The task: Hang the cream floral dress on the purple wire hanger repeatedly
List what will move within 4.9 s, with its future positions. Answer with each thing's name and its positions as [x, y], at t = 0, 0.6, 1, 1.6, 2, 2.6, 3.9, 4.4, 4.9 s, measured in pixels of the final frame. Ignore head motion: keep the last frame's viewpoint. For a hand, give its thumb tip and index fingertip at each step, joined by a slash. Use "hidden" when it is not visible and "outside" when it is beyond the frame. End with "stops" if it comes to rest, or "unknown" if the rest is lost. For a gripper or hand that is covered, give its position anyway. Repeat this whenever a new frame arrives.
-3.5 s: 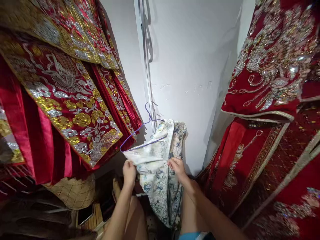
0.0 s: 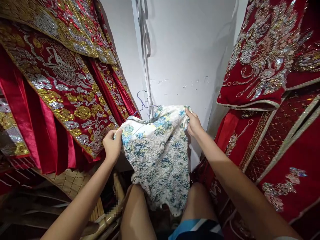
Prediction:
cream floral dress: [159, 155] [118, 191] [158, 160] [154, 160] [146, 158] [147, 159] [155, 154] [155, 158] [158, 158]
purple wire hanger: [147, 111] [125, 140] [162, 112] [152, 124] [151, 123] [151, 123] [151, 123] [151, 123] [148, 125]
right hand: [184, 108]/[181, 111] [163, 136]/[160, 140] [190, 117]/[191, 125] [185, 142]/[182, 145] [151, 166]/[154, 172] [155, 169]/[157, 174] [154, 119]/[152, 123] [156, 138]/[159, 142] [164, 155]/[169, 158]

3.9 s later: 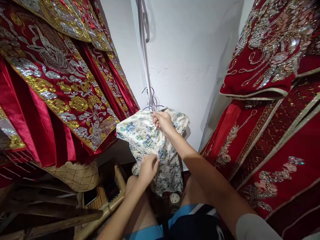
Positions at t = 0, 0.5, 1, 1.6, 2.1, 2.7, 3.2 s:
cream floral dress: [156, 147] [156, 150] [159, 151] [171, 174] [170, 172] [155, 163] [154, 157]
purple wire hanger: [151, 108] [151, 108] [148, 118] [147, 117] [147, 117] [147, 117] [159, 115]
left hand: [158, 160]/[160, 162] [141, 109]/[143, 111] [138, 143]/[138, 146] [165, 141]/[166, 142] [162, 165]/[159, 141] [123, 152]/[125, 155] [117, 138]/[119, 138]
right hand: [154, 112]/[152, 115] [157, 131]/[160, 135] [165, 148]/[169, 150] [156, 166]/[153, 157] [162, 158]/[163, 156] [162, 127]/[159, 124] [172, 128]/[176, 131]

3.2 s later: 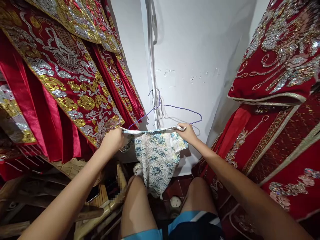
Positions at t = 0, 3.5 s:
purple wire hanger: [163, 116] [156, 117]
left hand: [121, 137]/[122, 137] [154, 169]/[153, 161]
right hand: [175, 130]/[180, 133] [163, 163]/[170, 172]

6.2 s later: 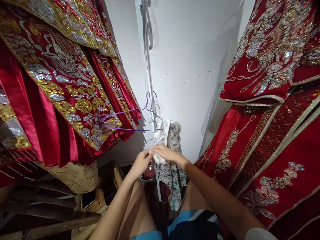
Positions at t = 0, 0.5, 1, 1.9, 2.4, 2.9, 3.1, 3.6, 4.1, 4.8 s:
cream floral dress: [171, 165] [165, 177] [153, 170] [158, 152] [161, 156] [161, 159] [161, 158] [164, 141] [130, 188] [154, 158]
purple wire hanger: [140, 120] [140, 120] [140, 120] [156, 117] [153, 112] [152, 114] [149, 113] [145, 108] [118, 150] [157, 111]
left hand: [154, 154]/[153, 159] [158, 160]/[162, 164] [125, 160]/[123, 162] [131, 125]/[135, 125] [125, 119]/[121, 124] [127, 127]/[127, 129] [129, 127]/[128, 130] [134, 121]/[133, 124] [138, 129]/[137, 132] unknown
right hand: [150, 148]/[149, 153] [164, 148]/[163, 145] [162, 131]/[159, 131] [181, 125]/[186, 113] [181, 121]/[180, 124] [185, 126]/[177, 127] [190, 116]/[186, 117] [179, 100]/[172, 103] [151, 148]/[146, 126] [176, 126]/[180, 119]

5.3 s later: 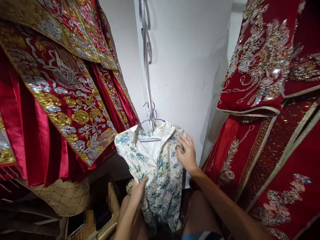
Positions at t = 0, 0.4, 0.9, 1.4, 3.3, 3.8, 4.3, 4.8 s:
cream floral dress: [158, 170] [147, 169] [148, 164] [154, 162] [170, 194] [170, 200] [159, 195] [152, 183]
right hand: [176, 149]/[173, 139] [158, 173]/[160, 174] [159, 171]/[154, 167] [164, 146]/[159, 148] unknown

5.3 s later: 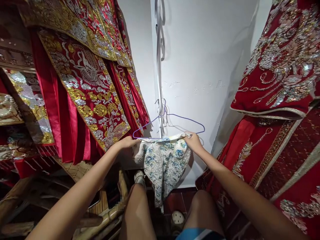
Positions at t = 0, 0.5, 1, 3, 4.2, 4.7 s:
cream floral dress: [164, 163] [162, 169] [164, 171] [165, 166] [141, 165] [157, 170]
purple wire hanger: [166, 125] [168, 127] [171, 126] [162, 120] hidden hidden
left hand: [141, 139]/[133, 145] [133, 140]/[133, 139] [129, 142]/[127, 144] [133, 131]/[132, 131] unknown

